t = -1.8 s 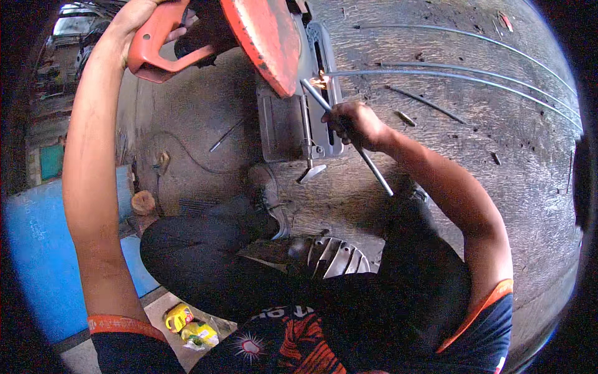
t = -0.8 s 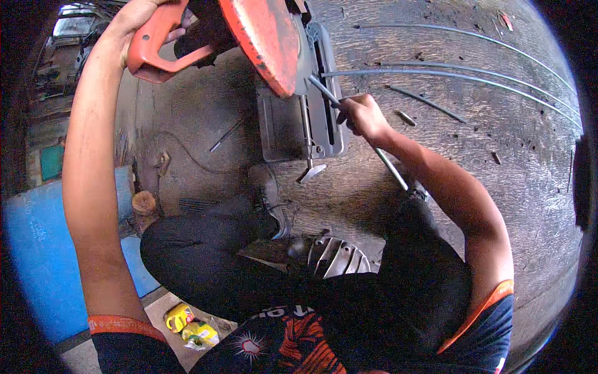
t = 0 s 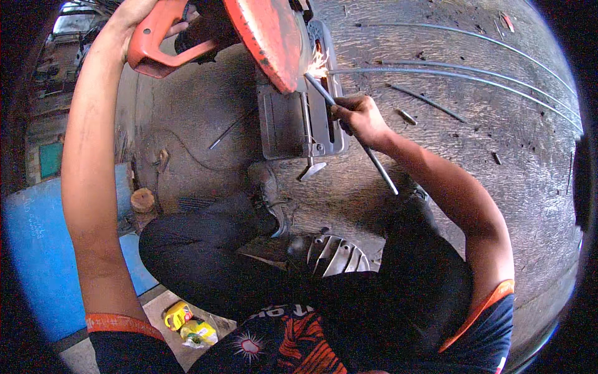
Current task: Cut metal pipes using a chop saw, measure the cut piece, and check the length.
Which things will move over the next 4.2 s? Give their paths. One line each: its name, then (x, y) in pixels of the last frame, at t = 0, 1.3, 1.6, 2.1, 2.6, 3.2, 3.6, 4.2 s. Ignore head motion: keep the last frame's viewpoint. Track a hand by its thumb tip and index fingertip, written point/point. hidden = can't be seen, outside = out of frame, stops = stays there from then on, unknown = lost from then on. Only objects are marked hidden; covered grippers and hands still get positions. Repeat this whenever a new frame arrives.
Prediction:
short gray metal pipe: (352, 133) (354, 130) (359, 127) (374, 89) (373, 66) (379, 68) (366, 117) (346, 137)
right hand: (332, 110)/(332, 116) (334, 104)/(329, 112) (334, 103)/(340, 94) (349, 86)/(354, 79) (350, 66)/(344, 56) (350, 68)/(346, 62) (345, 91)/(340, 101) (325, 103)/(324, 115)

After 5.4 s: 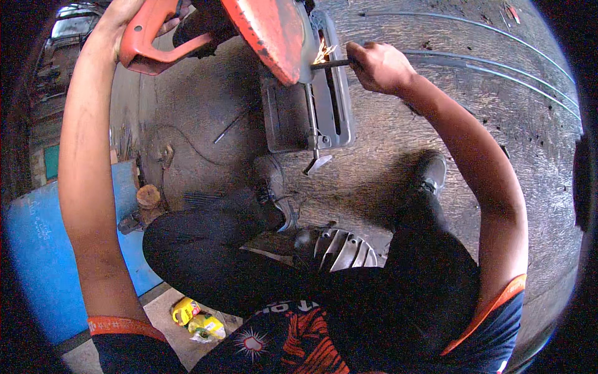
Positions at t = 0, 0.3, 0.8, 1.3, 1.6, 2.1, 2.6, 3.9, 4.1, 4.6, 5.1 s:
short gray metal pipe: (389, 60) (389, 57) (390, 55) (389, 57) (423, 102) (307, 91) (135, 227) (141, 41) (132, 43) (122, 53) (117, 67)
orange chop saw head: (239, 28) (240, 29) (240, 28) (240, 26) (246, 8) outside stops
left hand: outside outside outside outside outside (112, 69)/(120, 32) (102, 217)/(117, 181) (73, 99)/(128, 65) (67, 103)/(124, 54) (84, 82)/(137, 37) (113, 61)/(152, 29)
right hand: (355, 63)/(355, 52) (355, 61)/(356, 51) (355, 58)/(355, 52) (360, 68)/(354, 57) (399, 94)/(399, 86) unknown

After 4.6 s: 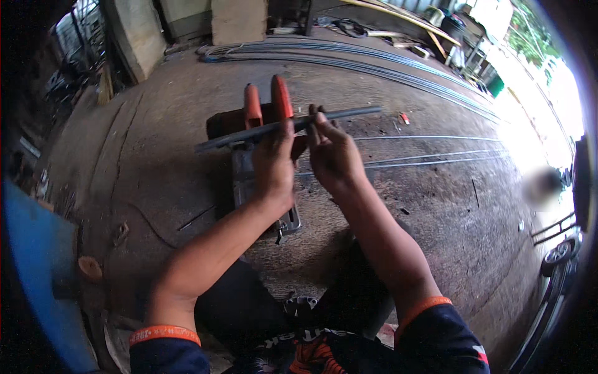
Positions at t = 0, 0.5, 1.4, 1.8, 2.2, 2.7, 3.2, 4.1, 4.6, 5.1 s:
short gray metal pipe: (290, 124) (260, 123) (144, 286) (161, 298) (163, 302) (163, 302) (163, 302) (165, 302) hidden hidden
left hand: (285, 122)/(295, 124) (258, 119)/(261, 117) (143, 281)/(149, 285) (161, 298)/(164, 305) (164, 299)/(166, 306) (164, 300)/(165, 304) (163, 300)/(164, 304) (169, 300)/(165, 303) (169, 289)/(155, 291) (166, 290)/(155, 294)
right hand: (322, 116)/(320, 112) (294, 115)/(281, 119) (160, 273)/(157, 272) (173, 299)/(169, 299) (174, 302)/(173, 300) (172, 301)/(173, 300) (171, 300)/(172, 298) (180, 274)/(179, 272) (189, 279)/(187, 277) (201, 279)/(197, 278)

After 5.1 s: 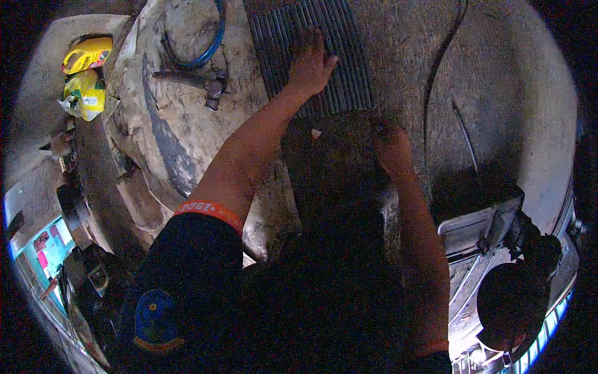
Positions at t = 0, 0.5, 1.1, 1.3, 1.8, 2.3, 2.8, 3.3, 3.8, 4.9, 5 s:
left hand: (336, 59)/(317, 36) (336, 56)/(315, 31) (337, 59)/(315, 35) (339, 59)/(315, 32) (329, 72)/(328, 54) (335, 91)/(332, 72) (341, 91)/(331, 59) (340, 88)/(330, 58) (425, 126)/(422, 114) unknown
right hand: (377, 139)/(375, 126) (378, 138)/(379, 127) (377, 143)/(378, 128) (376, 143)/(378, 129) (379, 147)/(380, 134) (377, 145)/(378, 134) (375, 146)/(376, 135) (377, 151)/(381, 140) (437, 136)/(441, 128) (415, 237)/(417, 236) (404, 228)/(403, 227)

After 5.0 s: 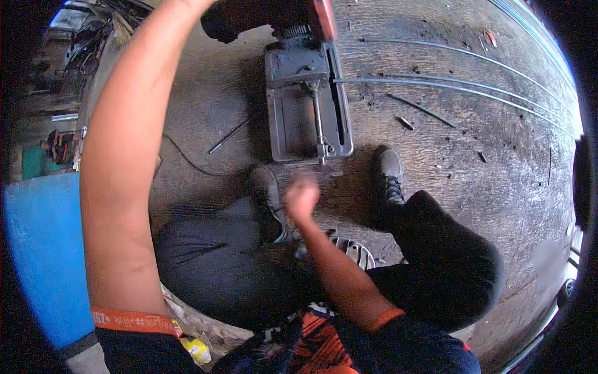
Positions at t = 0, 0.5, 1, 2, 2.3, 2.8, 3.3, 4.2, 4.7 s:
orange chop saw head: (285, 14) (293, 23) (301, 13) (307, 4) (309, 4) (286, 2) stops
long metal pipe: (460, 89) (460, 89) (460, 89) (442, 86) (416, 86) (408, 84) (405, 83) (408, 75) (402, 69)
short thin metal pipe: (230, 135) (230, 135) (230, 135) (230, 135) (230, 135) (230, 135) (229, 143) (250, 117) (268, 99)
left hand: outside outside outside outside outside (210, 73)/(208, 75) (240, 136)/(241, 129) (251, 120)/(251, 114) (273, 104)/(278, 97)
right hand: (290, 193)/(295, 190) (320, 174)/(330, 167) (402, 68)/(407, 69) (423, 92)/(425, 94) (390, 87)/(389, 92) (393, 84)/(390, 92) (383, 100)/(384, 101) (358, 97)/(360, 94) (353, 91)/(350, 80)

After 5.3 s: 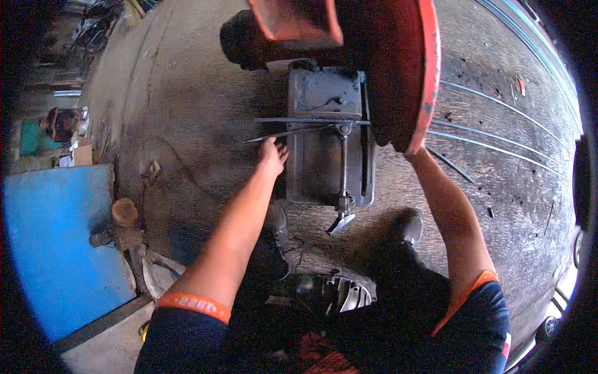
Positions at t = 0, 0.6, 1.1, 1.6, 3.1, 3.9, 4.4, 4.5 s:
long metal pipe: (430, 132) (443, 135) (435, 133) (434, 133) (432, 133) (435, 133) (441, 135) (441, 135)
short thin metal pipe: (290, 133) (302, 124) (308, 124) stops
left hand: (272, 136)/(276, 141) (282, 123)/(283, 126) (284, 123)/(283, 126) stops
right hand: (394, 131)/(399, 128) (407, 131)/(409, 133) (405, 133)/(411, 134) (408, 133)/(409, 133) (409, 127)/(407, 128) (412, 125)/(411, 127) (391, 129)/(390, 135) (374, 134)/(376, 134)

